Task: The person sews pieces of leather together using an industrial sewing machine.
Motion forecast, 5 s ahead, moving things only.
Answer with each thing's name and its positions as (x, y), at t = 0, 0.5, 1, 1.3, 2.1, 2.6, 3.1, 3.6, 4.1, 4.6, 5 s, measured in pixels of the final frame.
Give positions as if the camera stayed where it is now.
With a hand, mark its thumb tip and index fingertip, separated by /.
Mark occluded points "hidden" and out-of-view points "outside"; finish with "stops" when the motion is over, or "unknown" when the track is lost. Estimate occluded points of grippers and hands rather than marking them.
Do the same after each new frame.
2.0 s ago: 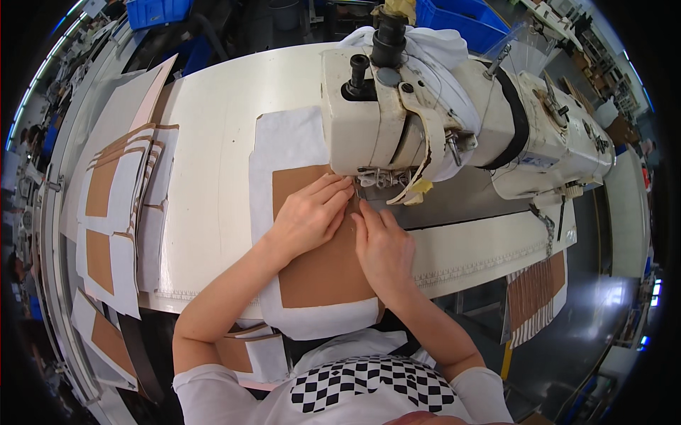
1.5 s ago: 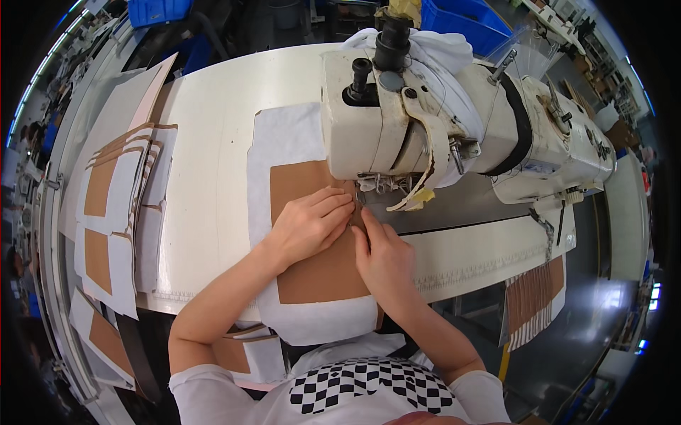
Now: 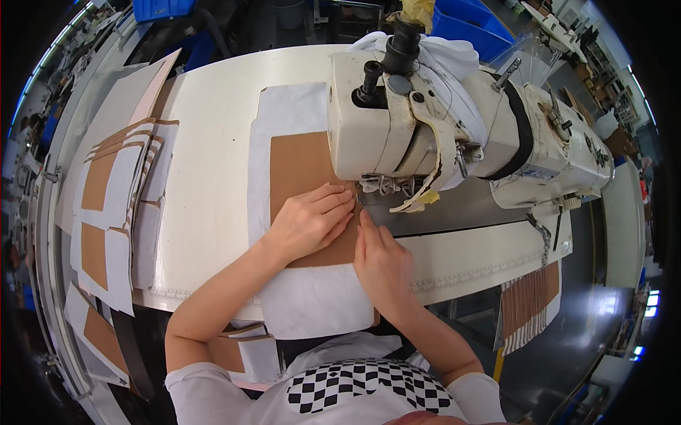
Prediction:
brown leather panel with white lining: (311, 195) (312, 188) (311, 186) (309, 179) (309, 169) (309, 161) (309, 155) (307, 148) (306, 140) (307, 126) (305, 118)

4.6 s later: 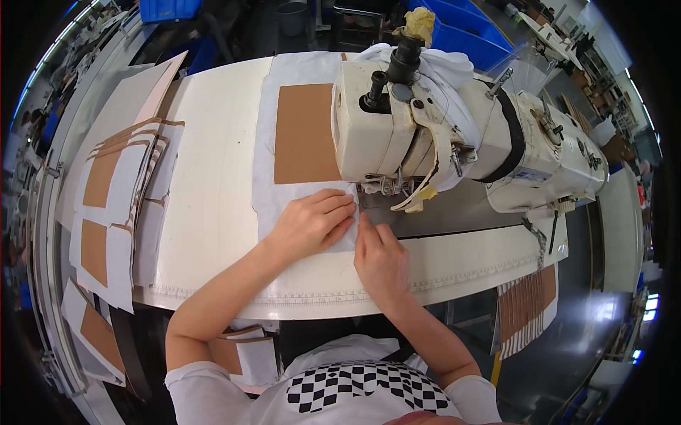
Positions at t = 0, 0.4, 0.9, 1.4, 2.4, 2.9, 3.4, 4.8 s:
brown leather panel with white lining: (310, 132) (308, 124) (305, 106) (306, 91) (217, 279) (215, 346) (203, 355) (212, 356)
left hand: (346, 220)/(352, 207) (345, 226)/(352, 217) (342, 213)/(348, 201) (283, 92)/(252, 95) (198, 319)/(194, 320) (206, 362)/(214, 366) (196, 367)/(181, 372) (142, 172)/(139, 169)
right hand: (364, 234)/(364, 217) (362, 233)/(363, 217) (364, 236)/(363, 224) (376, 257)/(371, 247) (330, 277)/(320, 258) (350, 265)/(343, 252) (350, 261)/(343, 251) (349, 269)/(342, 261)

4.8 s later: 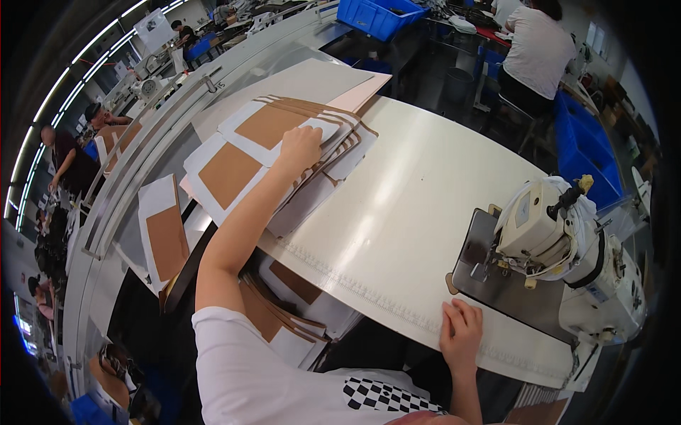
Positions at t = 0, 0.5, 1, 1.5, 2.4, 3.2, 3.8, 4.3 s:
brown leather panel with white lining: (270, 125) (257, 125) (360, 271) (386, 301) (424, 319) (424, 319) (429, 317) (434, 312)
left hand: (319, 148)/(316, 143) (247, 105)/(247, 106) (400, 237)/(408, 228) (415, 226)/(409, 213) (457, 263)/(474, 260) (458, 261)/(476, 260) (462, 275)/(473, 267) (464, 283)/(472, 275)
right hand: (448, 316)/(448, 308) (443, 317)/(444, 307) (452, 282)/(451, 263) (415, 350)/(428, 331) (468, 294)/(478, 282) (467, 299)/(476, 286) (470, 293)/(479, 283) (470, 294)/(477, 285)

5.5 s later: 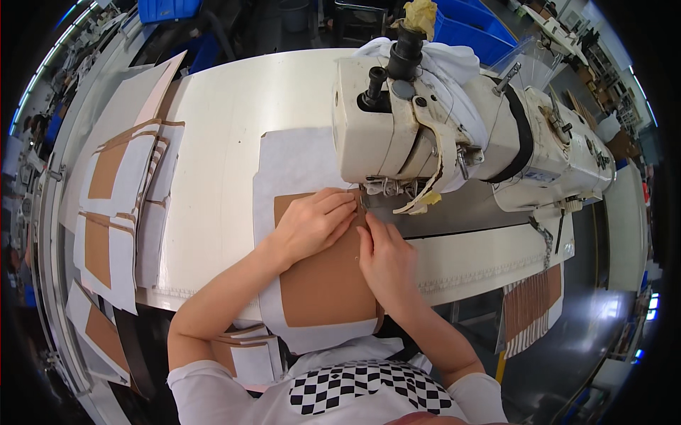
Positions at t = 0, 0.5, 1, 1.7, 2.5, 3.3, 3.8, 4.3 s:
brown leather panel with white lining: (322, 261) (322, 251) (321, 236) (318, 215) (316, 197) (315, 187) (314, 177) (313, 167)

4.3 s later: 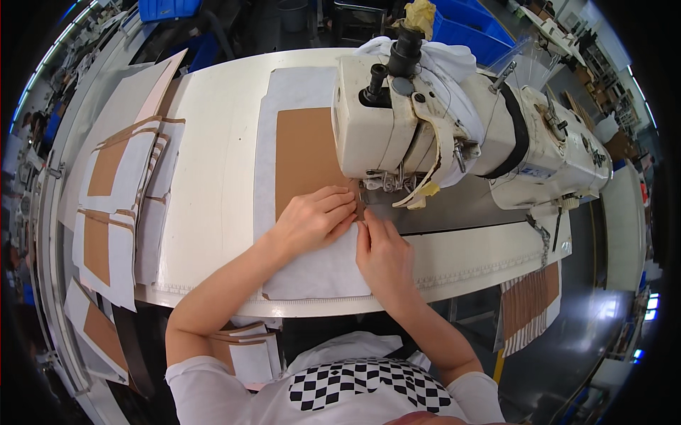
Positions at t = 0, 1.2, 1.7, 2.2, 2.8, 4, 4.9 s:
brown leather panel with white lining: (313, 165) (313, 151) (317, 150) (322, 152) (316, 153) (314, 144) (315, 132)
left hand: (347, 214)/(353, 202) (348, 209)/(353, 200) (348, 162)/(359, 140) (354, 161)/(373, 138) (361, 152)/(367, 116) (332, 188)/(346, 179) (338, 176)/(346, 160)

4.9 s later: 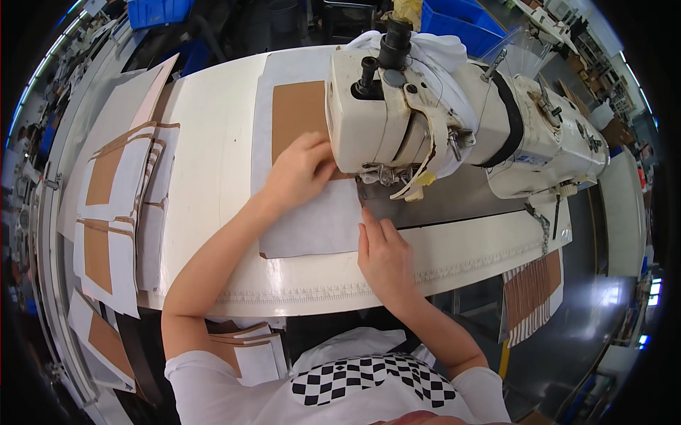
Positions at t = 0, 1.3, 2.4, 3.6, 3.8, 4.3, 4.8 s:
brown leather panel with white lining: (306, 130) (295, 105) (169, 369) (222, 351) stops
brown leather panel with white lining: (103, 177) (103, 177) (103, 177) (97, 182) (104, 176) (152, 223) (290, 299)
left hand: (332, 172)/(340, 156) (330, 213)/(343, 204) (185, 387)/(182, 386) (137, 204)/(133, 197) (127, 186)/(126, 188) (205, 262)/(203, 262) (277, 185)/(268, 171)
right hand: (362, 229)/(365, 214) (364, 235)/(363, 226) (392, 232)/(384, 222) (391, 233)/(387, 225) (391, 233)/(386, 225) (346, 205)/(331, 187) (339, 324)/(331, 301)

